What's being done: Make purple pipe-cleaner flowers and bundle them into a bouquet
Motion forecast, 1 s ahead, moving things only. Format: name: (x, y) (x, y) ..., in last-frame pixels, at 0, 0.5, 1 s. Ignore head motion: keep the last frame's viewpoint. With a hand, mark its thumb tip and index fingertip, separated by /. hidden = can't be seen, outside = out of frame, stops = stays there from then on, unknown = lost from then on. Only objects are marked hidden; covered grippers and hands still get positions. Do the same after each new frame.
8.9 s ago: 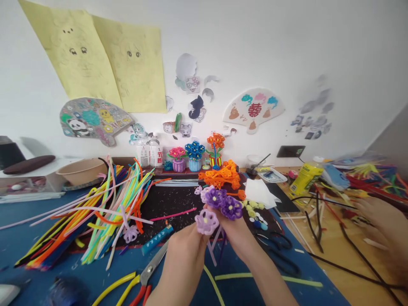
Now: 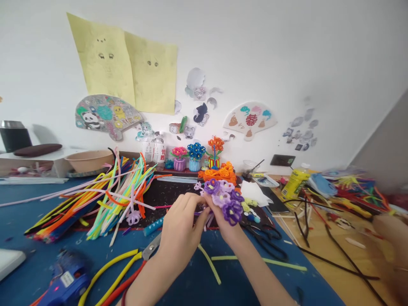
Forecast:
bunch of purple pipe-cleaner flowers: (223, 201) (219, 210) (219, 202)
left hand: (207, 210)/(208, 207) (206, 218)/(213, 201) (203, 214)/(204, 201)

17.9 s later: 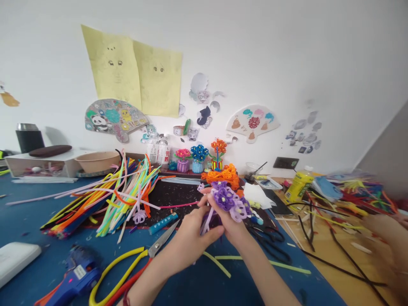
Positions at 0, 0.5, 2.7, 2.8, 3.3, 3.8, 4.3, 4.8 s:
bunch of purple pipe-cleaner flowers: (226, 201) (221, 194) (223, 210) (223, 211) (221, 208) (215, 209) (212, 210) (211, 208)
left hand: (219, 228)/(216, 211) (204, 204)/(210, 210) (199, 201)/(198, 194) (197, 199)/(195, 192) (201, 202)/(201, 198) (197, 202)/(200, 199) (222, 225)/(219, 207) (217, 220)/(218, 211)
right hand: (208, 196)/(202, 194) (216, 185)/(198, 182) unknown

